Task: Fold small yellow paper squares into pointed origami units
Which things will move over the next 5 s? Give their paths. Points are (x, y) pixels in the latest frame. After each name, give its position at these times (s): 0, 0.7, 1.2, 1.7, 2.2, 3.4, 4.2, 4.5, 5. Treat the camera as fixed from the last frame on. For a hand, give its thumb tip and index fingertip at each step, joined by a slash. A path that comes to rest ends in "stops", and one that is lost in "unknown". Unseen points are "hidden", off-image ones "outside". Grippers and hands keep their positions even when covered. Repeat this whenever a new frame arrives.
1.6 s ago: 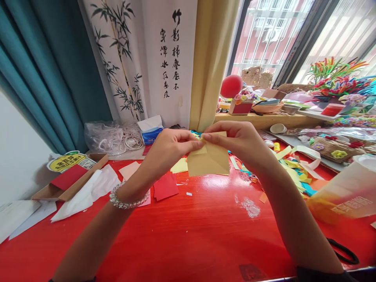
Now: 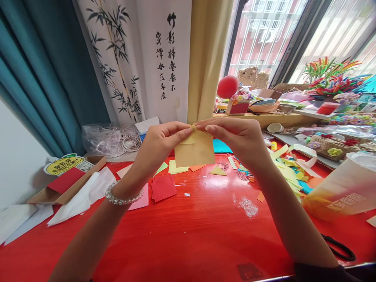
yellow origami paper square: (195, 148) (197, 150) (198, 154) (199, 159) (198, 163) (181, 106) (201, 121) (202, 121) (204, 125)
left hand: (198, 128)/(198, 132) (200, 132)/(198, 136) (202, 138)/(198, 142) (202, 143)/(198, 144) (198, 152)/(195, 152) (169, 114)/(167, 118) (197, 127)/(188, 129) (191, 126)/(180, 129) (195, 152)/(199, 133)
right hand: (205, 126)/(195, 130) (206, 132)/(192, 140) (201, 142)/(204, 152) (200, 147)/(204, 156) (196, 151)/(211, 161) (212, 143)/(206, 142) (201, 127)/(199, 135) (199, 129)/(198, 135) (211, 131)/(203, 131)

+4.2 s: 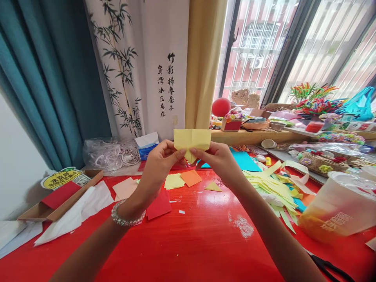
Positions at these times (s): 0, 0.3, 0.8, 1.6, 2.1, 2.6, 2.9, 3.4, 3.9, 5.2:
yellow origami paper square: (192, 143) (192, 143) (194, 146) (190, 148) (189, 149) (188, 147) (186, 145) (187, 146) (187, 148) (195, 169)
left hand: (188, 148)/(181, 148) (183, 147)/(174, 149) (186, 171)/(190, 153) (192, 156)/(187, 157) (192, 156)/(188, 152) (190, 153)/(183, 149) (187, 153)/(181, 148) (186, 151)/(180, 148) (190, 157)/(181, 130) (191, 164)/(184, 173)
right hand: (191, 148)/(191, 154) (190, 150)/(189, 155) (200, 152)/(194, 151) (195, 146)/(194, 151) (194, 144)/(193, 154) (191, 150)/(189, 152) (183, 162)/(186, 170) (184, 161)/(186, 169) (189, 164)/(191, 170) (192, 155)/(195, 164)

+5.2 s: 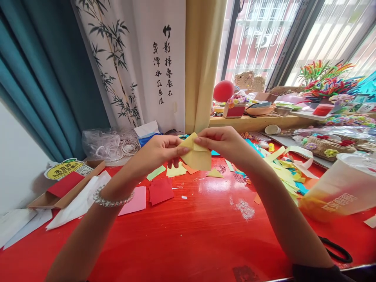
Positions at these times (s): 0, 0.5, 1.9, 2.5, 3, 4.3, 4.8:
yellow origami paper square: (196, 154) (199, 162) (188, 135) (189, 129) (192, 135) (192, 136) (196, 145)
left hand: (192, 149)/(185, 159) (192, 157)/(187, 162) (184, 129)/(187, 125) (183, 126)/(178, 131) (186, 134)/(182, 128) (181, 126)/(183, 129) (194, 146)/(189, 145)
right hand: (193, 139)/(196, 149) (190, 144)/(191, 151) (196, 129)/(194, 137) (195, 130)/(188, 125) (197, 131)/(191, 130) (196, 141)/(188, 133) (198, 135)/(192, 141)

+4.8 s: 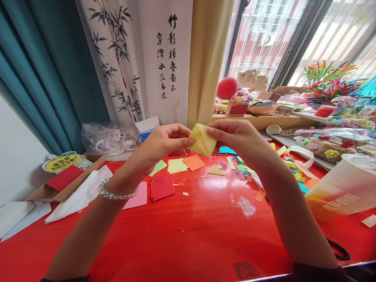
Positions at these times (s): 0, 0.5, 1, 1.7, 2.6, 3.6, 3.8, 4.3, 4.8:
yellow origami paper square: (203, 140) (202, 148) (199, 135) (198, 127) (195, 129) (194, 132) (193, 134) (196, 138) (195, 133)
left hand: (202, 141)/(195, 140) (201, 142)/(197, 146) (199, 138)/(188, 146) (200, 138)/(192, 144) (197, 134)/(187, 144) (194, 127)/(191, 133) (193, 127)/(189, 134) (195, 125)/(190, 138) (190, 118)/(181, 139)
right hand: (206, 129)/(198, 136) (202, 137)/(200, 145) (198, 133)/(195, 135) (197, 131)/(195, 135) (205, 121)/(191, 138) (195, 136)/(194, 142) (197, 135)/(192, 137) (196, 133)/(197, 141) (197, 140)/(194, 141)

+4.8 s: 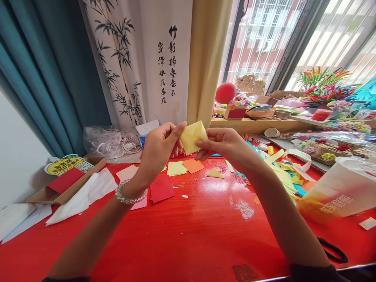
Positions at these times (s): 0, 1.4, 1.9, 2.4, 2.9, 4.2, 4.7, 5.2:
left hand: (189, 123)/(181, 142) (197, 136)/(191, 116) (199, 139)/(197, 121) (200, 138)/(199, 129) (203, 142)/(199, 145) (195, 134)/(194, 130) (188, 134)/(193, 129) (191, 134)/(192, 123)
right hand: (195, 144)/(193, 145) (204, 123)/(205, 130) (200, 126)/(202, 128) (200, 127)/(204, 137) (202, 126)/(204, 133) (199, 135)/(194, 133) (202, 133)/(196, 131) (196, 137)/(195, 132)

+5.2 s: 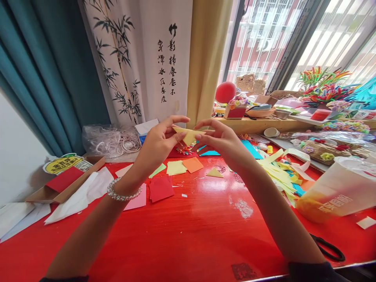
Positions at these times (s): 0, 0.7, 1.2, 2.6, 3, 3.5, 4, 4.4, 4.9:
yellow origami paper square: (189, 136) (190, 139) (188, 141) (187, 141) (189, 137) (194, 139) (193, 149) (212, 170) (216, 174)
left hand: (191, 133)/(192, 122) (197, 135)/(195, 136) (192, 129)/(189, 131) (192, 133)/(189, 143) (195, 134)/(184, 145) (195, 138)/(192, 150) (196, 142)/(194, 152) (211, 166)/(208, 172) (216, 175)/(212, 174)
right hand: (195, 136)/(195, 131) (184, 146)/(183, 157) (193, 134)/(193, 149) (185, 139)/(192, 155) (189, 137)/(195, 152) (198, 139)/(206, 152) (203, 148)/(209, 161) (215, 168)/(219, 174) (220, 174)/(225, 179)

